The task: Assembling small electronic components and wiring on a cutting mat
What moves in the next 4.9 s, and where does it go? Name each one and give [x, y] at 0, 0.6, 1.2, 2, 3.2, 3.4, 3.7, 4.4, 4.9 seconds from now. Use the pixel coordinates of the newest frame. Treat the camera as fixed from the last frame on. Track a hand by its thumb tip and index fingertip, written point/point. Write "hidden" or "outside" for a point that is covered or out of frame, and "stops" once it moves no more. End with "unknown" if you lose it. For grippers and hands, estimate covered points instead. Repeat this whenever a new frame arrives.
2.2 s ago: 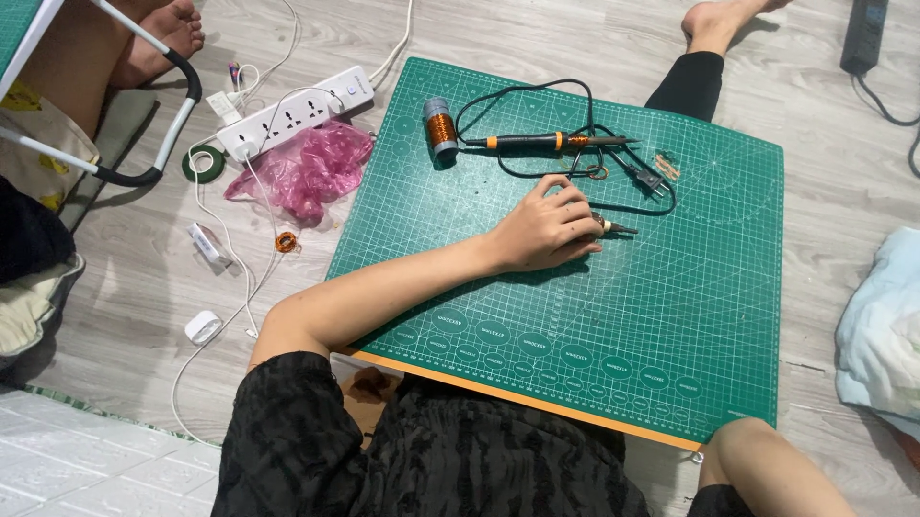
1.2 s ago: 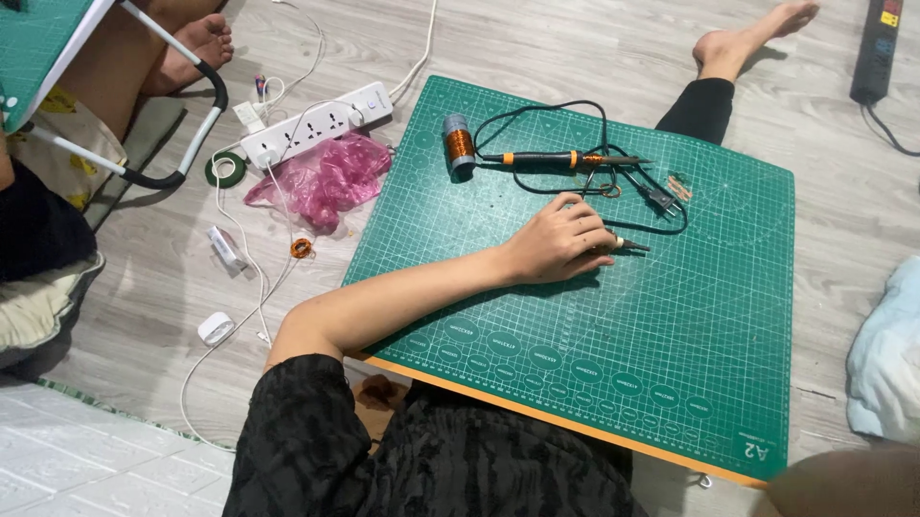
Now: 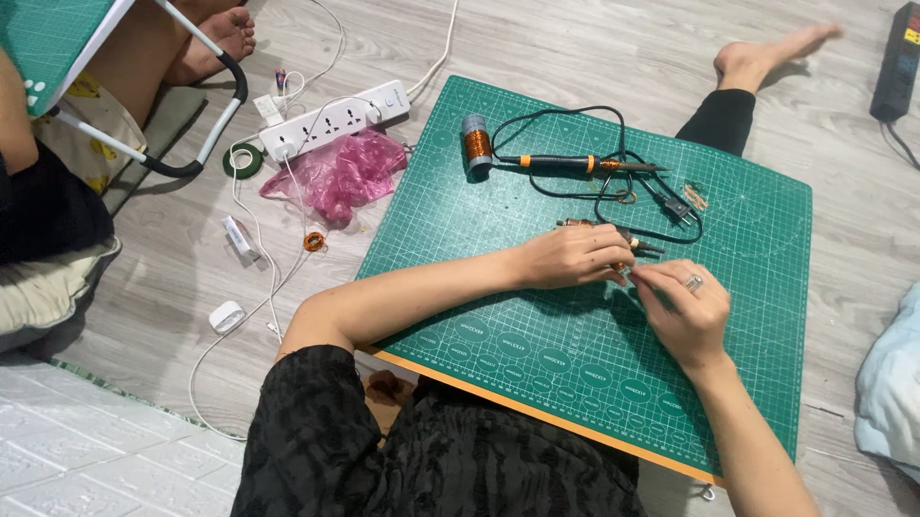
left hand: [628, 281]/[634, 262] [624, 264]/[641, 261] [620, 269]/[638, 268] [624, 274]/[629, 275] [628, 277]/[635, 286] [630, 275]/[637, 282] [627, 277]/[636, 284] [621, 279]/[629, 289] [627, 292]/[625, 303]
right hand: [630, 271]/[630, 272] [634, 271]/[633, 273] [629, 279]/[630, 279] [634, 278]/[636, 274] [630, 275]/[632, 269] [630, 276]/[633, 268] [631, 280]/[639, 260] [635, 278]/[636, 274] [621, 284]/[640, 247]

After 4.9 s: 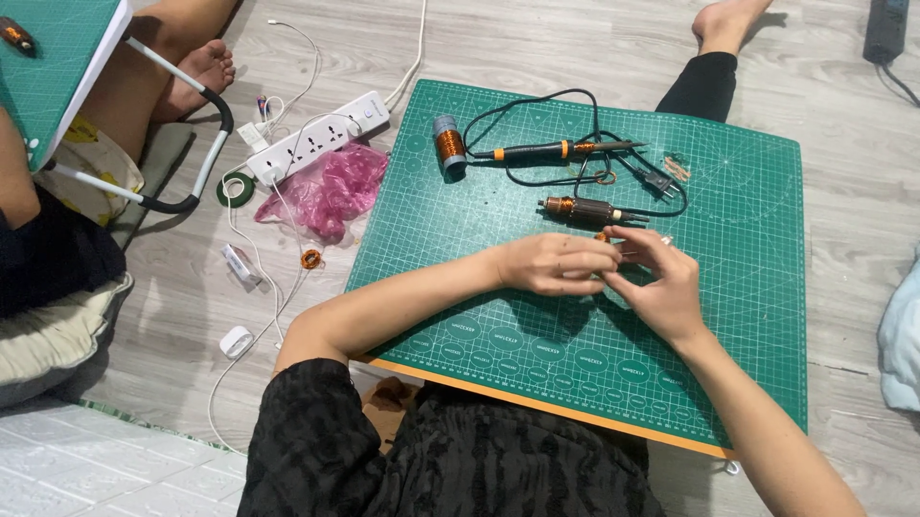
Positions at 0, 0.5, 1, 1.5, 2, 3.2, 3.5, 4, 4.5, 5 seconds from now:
small copper wire coil: [602, 238] [597, 260] [603, 255] [606, 263] [610, 271] [618, 294] [615, 276] [610, 265] [604, 255] hidden
left hand: [606, 275]/[604, 286] [600, 258]/[608, 273] [606, 262]/[616, 267] [601, 268]/[606, 280] [611, 304]/[607, 312] [607, 330]/[601, 331] [613, 315]/[604, 318] [606, 264]/[607, 272] [602, 254]/[608, 263] [599, 238]/[594, 245]
right hand: [599, 268]/[613, 229] [602, 265]/[610, 242] [613, 260]/[618, 246] [610, 257]/[615, 254] [613, 248]/[614, 241] [615, 249]/[608, 246] [606, 259]/[602, 246] [605, 266]/[618, 222] [613, 257]/[617, 234] [660, 245]/[632, 227]

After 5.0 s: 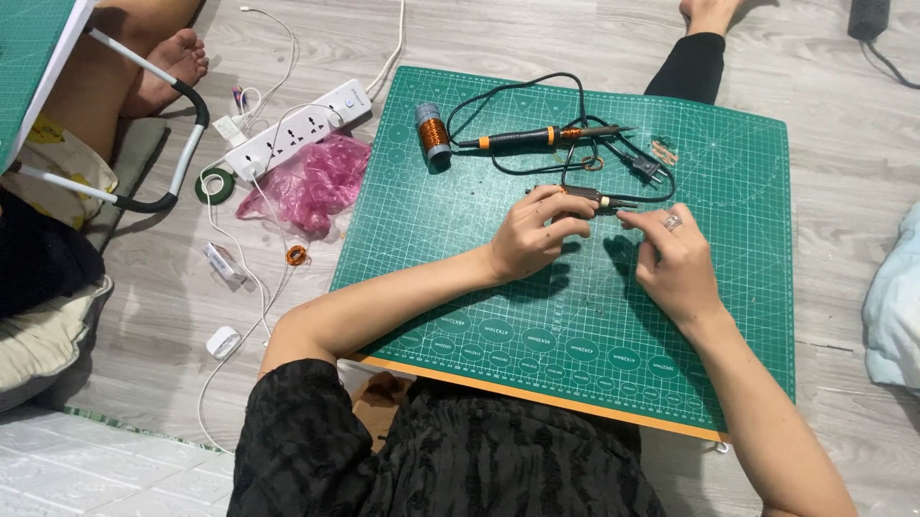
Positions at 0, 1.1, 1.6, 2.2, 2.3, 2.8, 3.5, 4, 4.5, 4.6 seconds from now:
left hand: [589, 226]/[584, 233] [580, 212]/[596, 228] [563, 212]/[582, 217] [562, 215]/[582, 222] [559, 213]/[580, 222] [546, 204]/[567, 193] [546, 204]/[564, 179] [548, 208]/[570, 178] [559, 211]/[578, 180] [563, 216]/[582, 183]
right hand: [650, 231]/[621, 214] [740, 230]/[722, 226] [725, 218]/[700, 209] [748, 237]/[727, 191] [744, 238]/[716, 227] [740, 231]/[722, 234] [785, 225]/[808, 237] [773, 219]/[765, 216] [753, 237]/[797, 194] [723, 243]/[726, 215]

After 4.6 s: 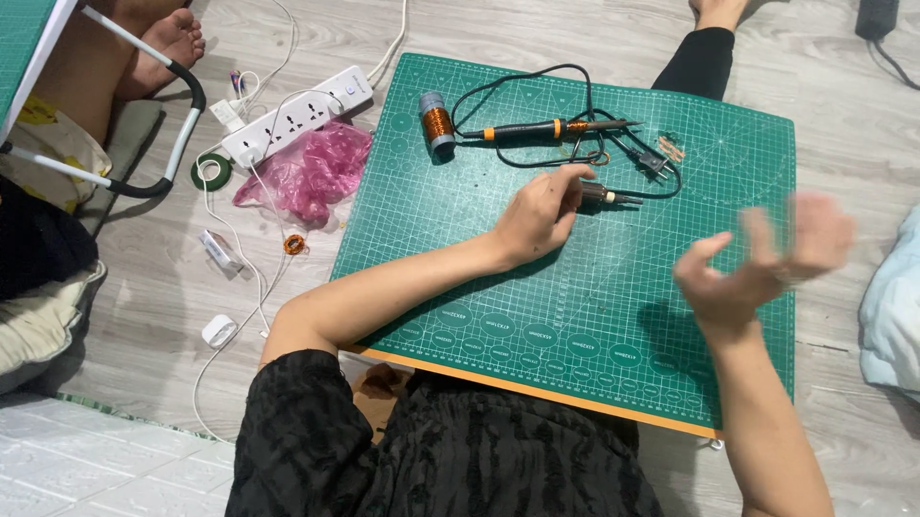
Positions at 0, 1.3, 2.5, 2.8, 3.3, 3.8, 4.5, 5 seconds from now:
left hand: [569, 210]/[591, 178] [583, 222]/[611, 207] [599, 227]/[598, 223] [596, 225]/[595, 221] [597, 229]/[596, 227] [602, 231]/[606, 233] [606, 222]/[619, 215] [596, 215]/[596, 220]
right hand: [734, 241]/[740, 213] [675, 214]/[665, 204] [724, 215]/[697, 209] [698, 212]/[702, 174] [651, 203]/[654, 188] [613, 232]/[606, 218] [652, 225]/[631, 221] [645, 236]/[618, 235]

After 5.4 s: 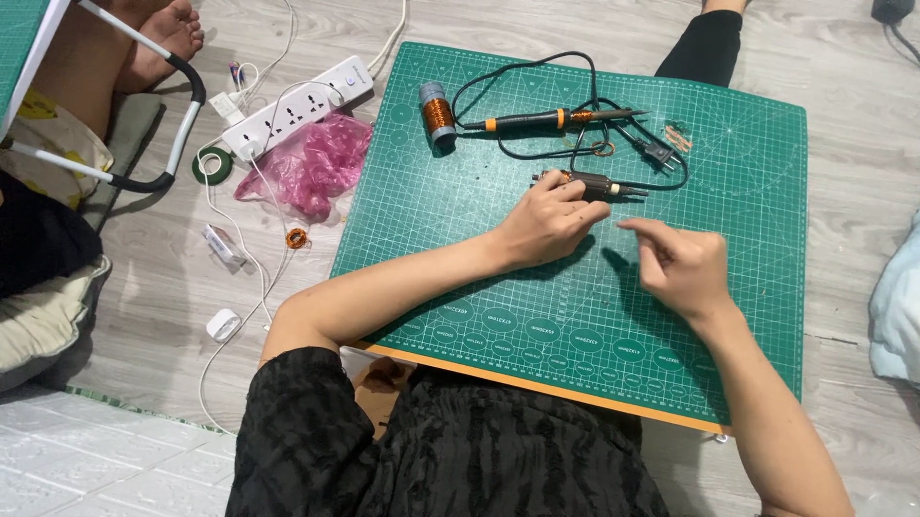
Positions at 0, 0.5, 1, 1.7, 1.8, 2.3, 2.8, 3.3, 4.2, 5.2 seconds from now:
right hand: [647, 236]/[625, 226] [645, 237]/[623, 232] [690, 220]/[664, 207] [659, 212]/[672, 188] [642, 217]/[661, 185] [632, 231]/[615, 224] [660, 234]/[638, 225] [673, 231]/[652, 227] [718, 219]/[693, 203] [741, 213]/[726, 195]

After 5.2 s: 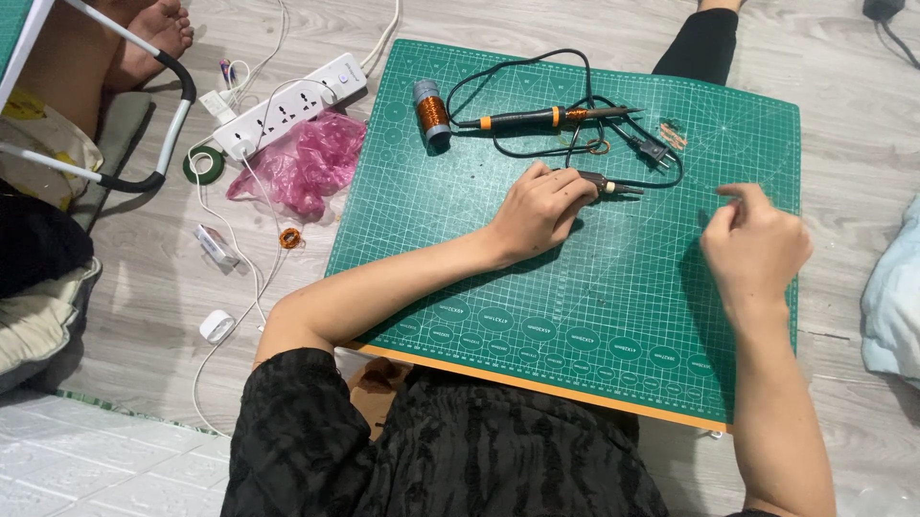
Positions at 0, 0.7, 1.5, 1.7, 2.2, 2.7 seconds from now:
right hand: [737, 209]/[723, 191] [622, 231]/[617, 226] [664, 212]/[650, 206] [676, 207]/[657, 203] [705, 202]/[688, 192] [706, 205]/[691, 192]

